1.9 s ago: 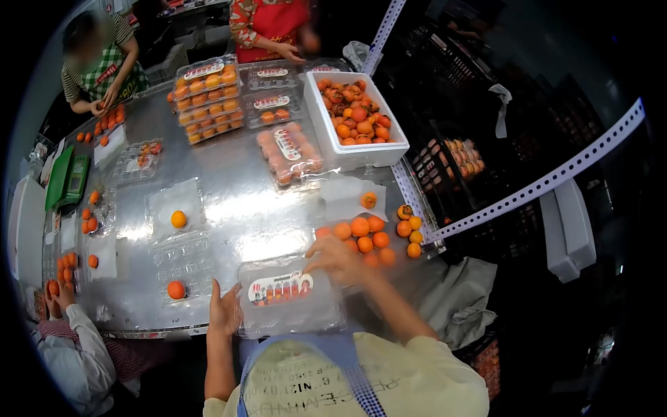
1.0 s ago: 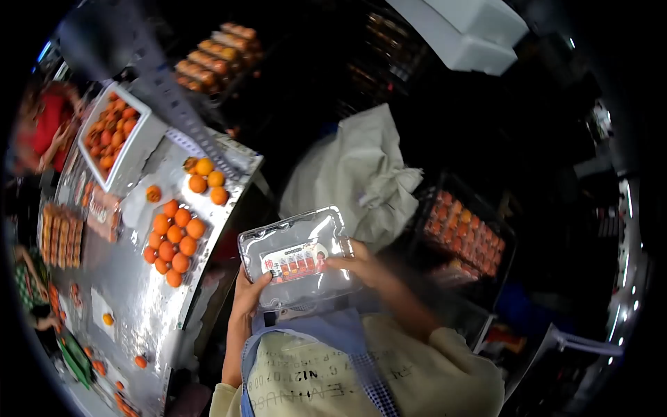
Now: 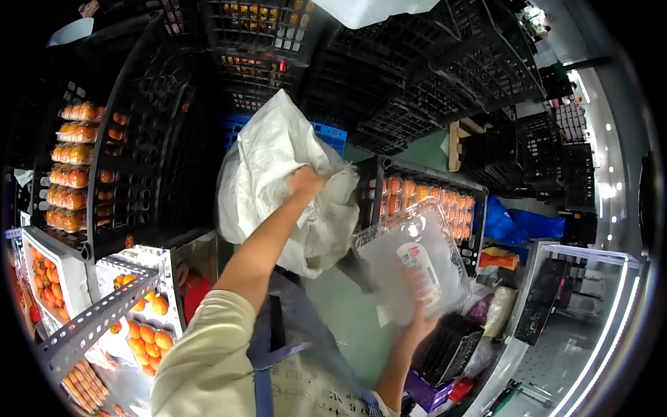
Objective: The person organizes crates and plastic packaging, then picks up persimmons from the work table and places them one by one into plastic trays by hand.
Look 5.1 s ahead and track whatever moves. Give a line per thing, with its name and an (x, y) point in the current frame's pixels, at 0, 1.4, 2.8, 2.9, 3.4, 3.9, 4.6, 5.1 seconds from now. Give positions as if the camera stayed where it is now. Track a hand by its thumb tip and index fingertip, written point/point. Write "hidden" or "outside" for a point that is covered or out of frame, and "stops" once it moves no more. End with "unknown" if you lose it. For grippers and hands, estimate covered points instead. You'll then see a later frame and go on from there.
white woven sack: (286, 188) (282, 236) (279, 224) (283, 213) (279, 187) (256, 182) stops
clamshell box of persimmons with one yellow fruit: (424, 252) (424, 252) (424, 252) (424, 252) (427, 250) (415, 263) (444, 261) (253, 379)
small yellow persimmon: hidden hidden hidden hidden hidden hidden (488, 303) (264, 415)
left hand: (327, 173)/(308, 173) (270, 345)/(283, 327) (239, 295)/(253, 273) (230, 237)/(239, 220) (224, 131)/(227, 128) (287, 245)/(280, 238) (287, 331)/(280, 323) (252, 416)/(232, 399)
right hand: (420, 302)/(438, 292) (312, 213)/(332, 192) (264, 231)/(267, 220) (268, 222)/(271, 212) (438, 245)/(441, 241) (429, 262)/(432, 258) (478, 314)/(490, 293) outside

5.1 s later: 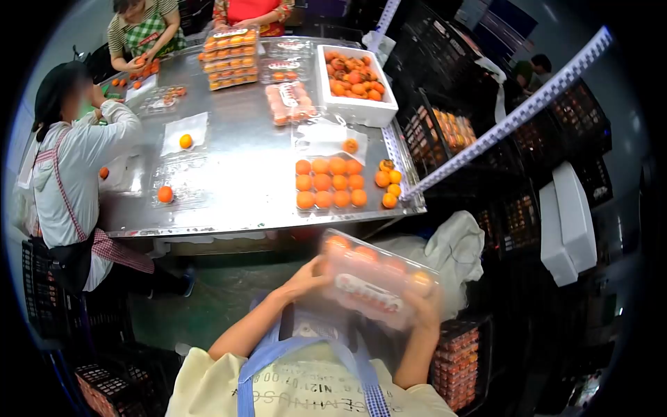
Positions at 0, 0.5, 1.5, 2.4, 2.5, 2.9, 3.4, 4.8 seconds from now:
clamshell box of persimmons with one yellow fruit: (375, 279) (284, 222) (232, 183) (232, 169) (230, 169) (239, 165) (246, 163) (235, 156)
left hand: (331, 280)/(332, 258) (253, 231)/(250, 221) (189, 177)/(203, 177) (192, 186)/(208, 181) (193, 185)/(209, 180) (195, 169)/(212, 167) (200, 161)/(215, 162) (217, 194)/(223, 190)
right hand: (404, 291)/(412, 277) (305, 195)/(304, 188) (264, 169)/(256, 177) (259, 152)/(260, 163) (257, 149)/(259, 158) (272, 150)/(272, 161) (286, 154)/(288, 165) (217, 199)/(208, 184)

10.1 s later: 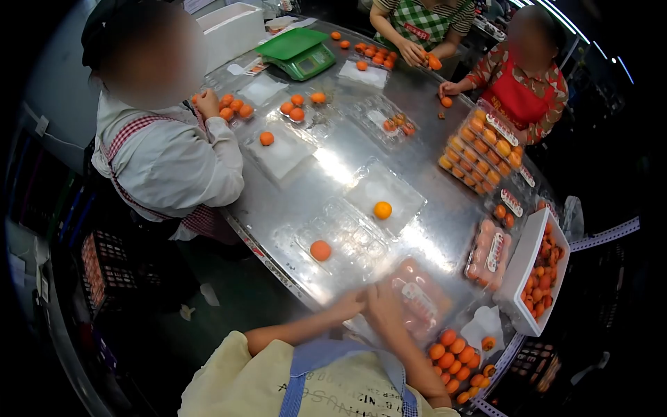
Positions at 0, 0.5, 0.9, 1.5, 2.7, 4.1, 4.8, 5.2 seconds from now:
clamshell box of persimmons with one yellow fruit: (415, 298) (415, 296) (414, 295) (412, 296) (415, 296) (416, 297) (412, 303) (404, 315)
left hand: (373, 304)/(376, 292) (379, 302)/(377, 296) (376, 302)/(375, 297) (373, 311)/(375, 310) (380, 327)/(395, 320) (400, 334)/(400, 332) (392, 339)/(392, 338) (400, 347)/(402, 345)
right hand: (369, 304)/(368, 294) (390, 329)/(419, 303) (393, 328)/(421, 305) (396, 325)/(412, 304) (420, 322)/(424, 305) (431, 323)/(432, 304) (465, 295)/(464, 282) (467, 256)/(464, 253)

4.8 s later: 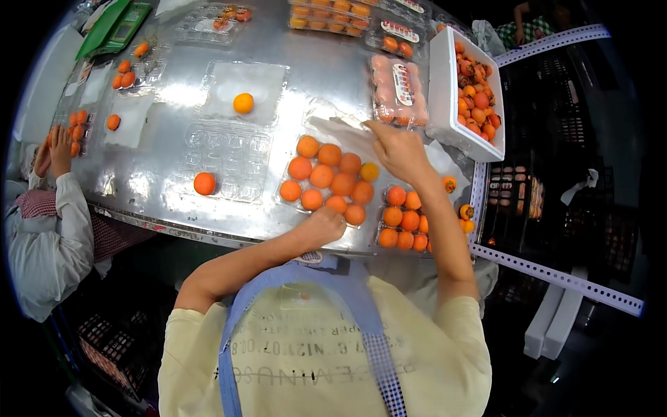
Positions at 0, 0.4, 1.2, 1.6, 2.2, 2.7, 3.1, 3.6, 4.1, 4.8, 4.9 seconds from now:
clamshell box of persimmons with one yellow fruit: (328, 179) (328, 198) (326, 206) (325, 207) (326, 207) (328, 205) (326, 204) stops
small yellow persimmon: (369, 172) (366, 179) (364, 178) (364, 178) (364, 178) (364, 178) (364, 178) (366, 181) (369, 185) (484, 214) (482, 213)
orange persimmon: (343, 185) (341, 200) stops
left hand: (332, 229)/(331, 228) (341, 236)/(342, 232) (304, 143)/(308, 132) (313, 141)/(315, 126) (312, 144)/(314, 126) (322, 135)/(324, 118) (323, 138)/(325, 121) (305, 158)/(310, 143) (303, 190)/(308, 181) (292, 192)/(293, 183) (293, 196)/(295, 187)
right hand: (379, 142)/(369, 127) (362, 99)/(358, 97) (342, 110)/(340, 90) (379, 133)/(380, 131) (391, 113)/(385, 113) (385, 114)/(383, 116) (383, 117)/(379, 120) (373, 186)/(379, 170) (362, 189)/(373, 177) (480, 212)/(489, 213) (477, 210)/(487, 210)

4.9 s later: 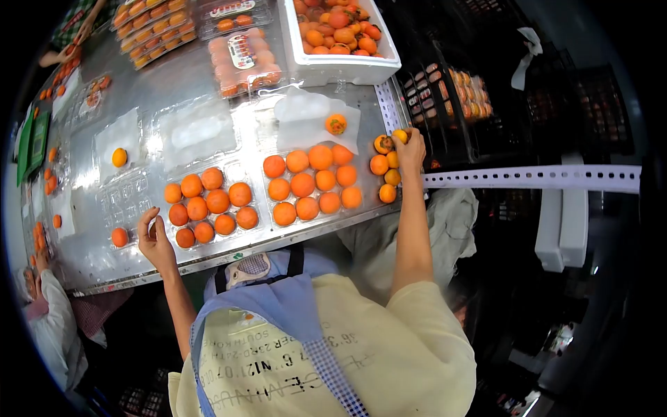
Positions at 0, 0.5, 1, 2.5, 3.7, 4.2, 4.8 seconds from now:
small yellow persimmon: (400, 137) (389, 138) (376, 140) stops
orange persimmon: (218, 200) (218, 200) (218, 200) (218, 203) (190, 218) (183, 221) (184, 218)
left hand: (158, 219)/(155, 210) (167, 243)/(162, 234) (156, 250)/(155, 242) (153, 232)/(154, 226) (174, 220)/(184, 206) (151, 222)/(168, 207) (158, 223)/(165, 204)
right hand: (395, 137)/(407, 132) (367, 132)/(371, 122) (235, 206)/(227, 184) (210, 214)/(207, 196) (177, 238)/(165, 207) (175, 229)/(169, 205) (177, 226)/(171, 203)

